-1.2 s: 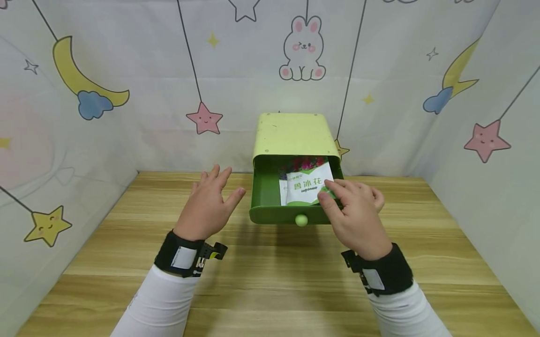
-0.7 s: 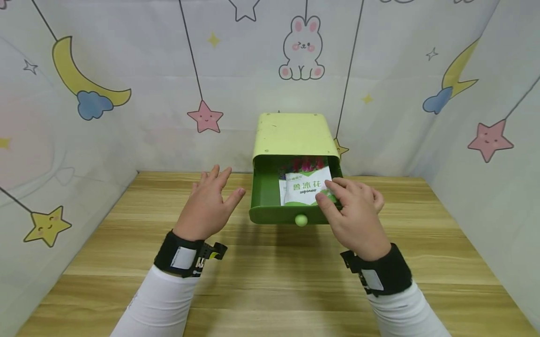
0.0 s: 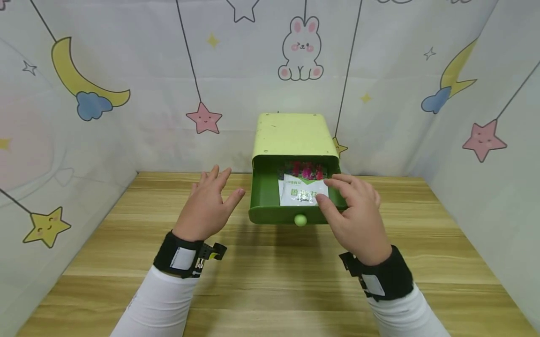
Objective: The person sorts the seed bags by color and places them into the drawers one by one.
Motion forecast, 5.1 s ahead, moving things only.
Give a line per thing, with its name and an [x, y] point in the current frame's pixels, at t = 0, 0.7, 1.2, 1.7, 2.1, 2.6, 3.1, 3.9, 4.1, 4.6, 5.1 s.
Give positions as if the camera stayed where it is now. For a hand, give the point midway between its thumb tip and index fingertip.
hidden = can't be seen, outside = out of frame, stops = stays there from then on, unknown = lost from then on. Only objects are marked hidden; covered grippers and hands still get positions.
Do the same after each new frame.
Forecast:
green drawer with round knob: [298, 198] [298, 198] [298, 198] [298, 198] [298, 198] [298, 198] [297, 197] [298, 194] [297, 193] [297, 189] [298, 186]
right hand: [315, 190] [298, 222] [298, 228] [296, 228] [296, 227] [295, 223] [295, 221] [294, 218] [294, 217] [293, 214] [294, 210]

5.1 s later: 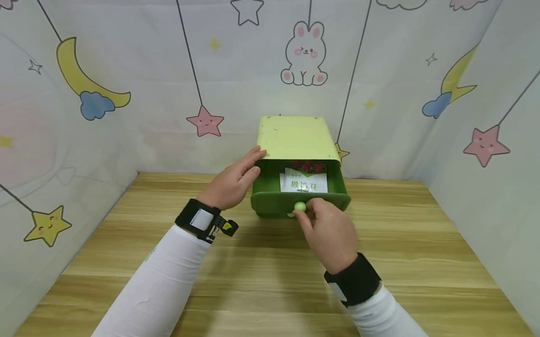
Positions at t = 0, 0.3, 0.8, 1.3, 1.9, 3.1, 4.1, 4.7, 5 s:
green drawer with round knob: [300, 188] [300, 187] [299, 184] [298, 182] [297, 181] [297, 176] [297, 174] stops
right hand: [295, 212] [295, 210] [295, 206] [294, 202] [293, 200] [292, 190] [291, 184] stops

